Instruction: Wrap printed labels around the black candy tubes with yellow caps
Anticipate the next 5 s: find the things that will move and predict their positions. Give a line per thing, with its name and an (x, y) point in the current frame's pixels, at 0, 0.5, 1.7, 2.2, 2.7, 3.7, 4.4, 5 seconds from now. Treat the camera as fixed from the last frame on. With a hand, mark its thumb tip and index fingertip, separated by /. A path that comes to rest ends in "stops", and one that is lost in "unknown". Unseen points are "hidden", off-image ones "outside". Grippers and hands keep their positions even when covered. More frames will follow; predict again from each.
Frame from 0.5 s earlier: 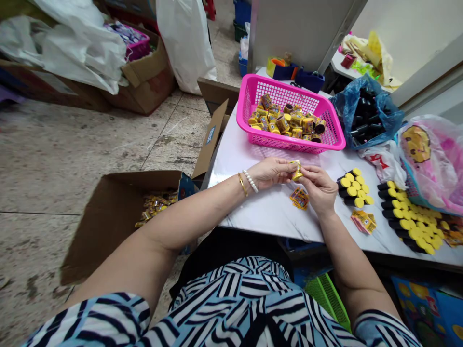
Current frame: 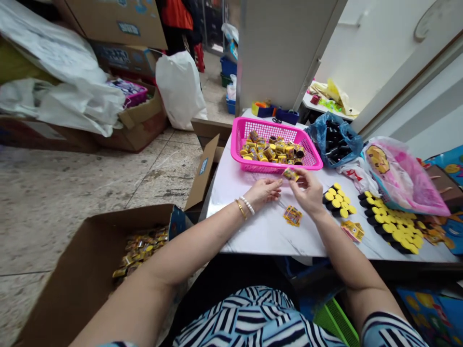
labeled black candy tube with yellow cap: (291, 174) (291, 141) hidden hidden hidden hidden hidden hidden
yellow printed label sleeve: hidden hidden (296, 217) (301, 198) (291, 195) (283, 190) (290, 193) (293, 192)
left hand: (286, 180)/(281, 186) (286, 183)/(280, 187) (294, 217)/(295, 215) (296, 198)/(295, 195) (288, 187)/(281, 189) (282, 185)/(279, 190) (289, 183)/(285, 186) (291, 185)/(284, 194)
right hand: (292, 181)/(295, 169) (284, 142)/(284, 139) (322, 201)/(322, 196) (308, 197)/(304, 203) (293, 194)/(295, 202) (293, 192)/(293, 186) (293, 191)/(295, 205) (298, 188)/(297, 203)

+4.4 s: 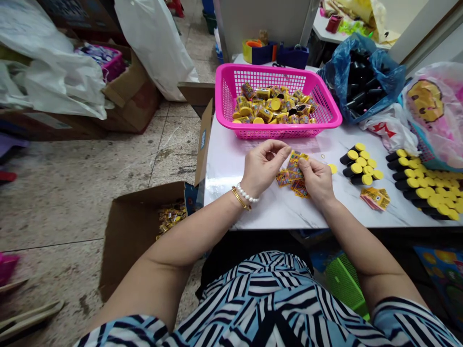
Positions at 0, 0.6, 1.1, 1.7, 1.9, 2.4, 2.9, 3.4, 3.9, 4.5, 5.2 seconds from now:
black candy tube with yellow cap: (332, 169) (332, 169) (332, 169) (332, 169) (332, 169) (332, 169) (332, 169) (332, 169) (326, 167) (306, 150) (298, 156)
yellow printed label sleeve: (296, 161) (300, 160) (300, 160) (304, 161) (307, 163) (303, 160) (298, 154) (298, 161) (291, 156) (289, 152) (284, 156)
left hand: (293, 149)/(289, 153) (296, 151)/(288, 164) (299, 170)/(293, 163) (294, 157)/(290, 159) (298, 158)/(295, 164) (300, 161)/(301, 161) (295, 158)/(293, 153) (295, 160)/(291, 163) (287, 152)/(291, 153) (288, 148)/(291, 148) (289, 147)/(286, 153)
right hand: (300, 159)/(303, 176) (307, 154)/(306, 173) (303, 157)/(296, 168) (306, 155)/(303, 159) (311, 152)/(304, 163) (308, 154)/(301, 162) (296, 164)/(300, 152) (294, 167)/(297, 148) (330, 168)/(332, 156) (309, 156)/(311, 143) (301, 159)/(302, 151)

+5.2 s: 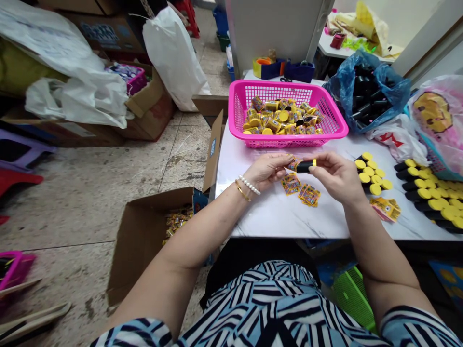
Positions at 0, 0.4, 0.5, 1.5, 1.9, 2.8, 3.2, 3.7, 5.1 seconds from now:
yellow printed label sleeve: (292, 165) (295, 160) (296, 161) (295, 165) (296, 166) (296, 168) (297, 163) (300, 170) (298, 166)
left hand: (297, 157)/(294, 162) (294, 153)/(294, 159) (293, 154)/(294, 159) (306, 169)/(301, 165) (303, 166)/(302, 165) (305, 169)/(300, 157) (300, 168)/(295, 163) (302, 156)/(300, 168) (300, 159)/(299, 167)
right hand: (309, 169)/(310, 161) (311, 163)/(317, 157) (312, 164)/(318, 156) (304, 174)/(307, 155) (306, 174)/(306, 164) (304, 171)/(304, 163) (301, 172)/(304, 163) (308, 176)/(309, 166) (304, 175)/(306, 159)

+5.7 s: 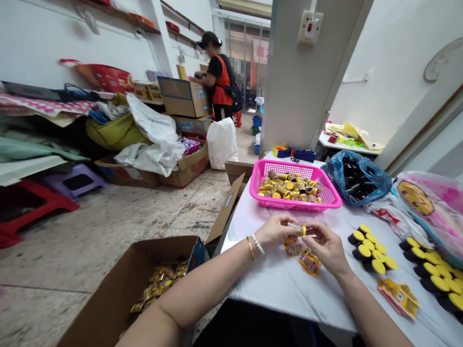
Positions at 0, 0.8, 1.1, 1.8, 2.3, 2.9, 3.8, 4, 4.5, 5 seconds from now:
black candy tube with yellow cap: (299, 229) (303, 233) (304, 235) (302, 236) (307, 237) (300, 233) (297, 237) (300, 227) stops
yellow printed label sleeve: (295, 228) (301, 233) (303, 233) (301, 234) (304, 235) (299, 233) (297, 236) (298, 226) stops
left hand: (306, 232)/(300, 228) (306, 223)/(303, 237) (307, 222)/(306, 236) (305, 220)/(303, 241) (305, 222)/(304, 239) (304, 223)/(301, 233) (303, 220)/(299, 236) (300, 216)/(300, 229) (297, 222)/(290, 226) (305, 224)/(299, 224)
right hand: (304, 236)/(305, 227) (306, 236)/(304, 227) (308, 241)/(311, 235) (306, 243)/(308, 237) (308, 238)/(311, 232) (303, 241)/(305, 229) (303, 243)/(304, 241) (302, 238)/(307, 222) (301, 236)/(307, 227) (306, 231)/(304, 222)

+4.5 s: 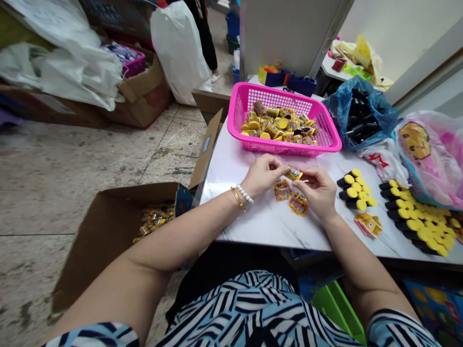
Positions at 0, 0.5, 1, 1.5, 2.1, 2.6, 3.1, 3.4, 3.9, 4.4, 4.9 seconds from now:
black candy tube with yellow cap: (294, 173) (295, 173) (296, 174) (300, 173) (294, 184) (291, 180) hidden hidden hidden hidden hidden
yellow printed label sleeve: (293, 173) (294, 173) (295, 174) (299, 172) (292, 185) (290, 180) hidden hidden hidden hidden hidden
yellow printed label sleeve: hidden hidden hidden hidden hidden hidden (286, 193) (295, 180) (296, 179) (298, 178) (296, 173)
left hand: (290, 168)/(281, 173) (301, 170)/(292, 171) (296, 169)/(292, 176) (298, 167)/(298, 173) (301, 172)/(293, 185) (297, 166)/(287, 184) (286, 193)/(284, 186) (288, 182)/(286, 183) (297, 179)/(295, 180) unknown
right hand: (293, 183)/(301, 173) (301, 178)/(297, 167) (298, 182)/(300, 169) (299, 181)/(302, 170) (295, 186)/(295, 176) (286, 187)/(291, 174) (316, 159)/(319, 157) (300, 173)/(297, 178) (302, 173)/(297, 177) (304, 173)/(306, 168) (301, 171)/(296, 180)

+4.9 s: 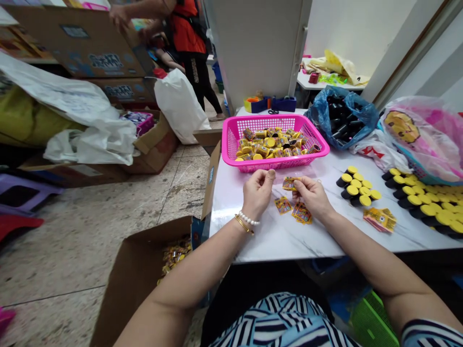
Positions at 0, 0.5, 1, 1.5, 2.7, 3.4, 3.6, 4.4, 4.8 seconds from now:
yellow printed label sleeve: (290, 183) (288, 183) (292, 186) (285, 179) (285, 180) (285, 182) (289, 185) (289, 190) (289, 194)
black candy tube with yellow cap: hidden hidden hidden (306, 175) (297, 183) (290, 184) (292, 184) (291, 190) (291, 194)
left hand: (275, 170)/(276, 182) (291, 183)/(287, 181) (292, 184)/(289, 187) (284, 176)/(281, 178) (284, 173)/(282, 179) (293, 188)/(293, 181) (289, 185)/(288, 181) (291, 185)/(288, 184) (292, 181)/(291, 193)
right hand: (293, 181)/(292, 189) (292, 184)/(289, 188) (342, 177)/(346, 173) (309, 179)/(309, 169) (297, 191)/(305, 181) (293, 193)/(294, 182) (296, 193)/(296, 180) (292, 190)/(290, 178) (295, 193)/(296, 184)

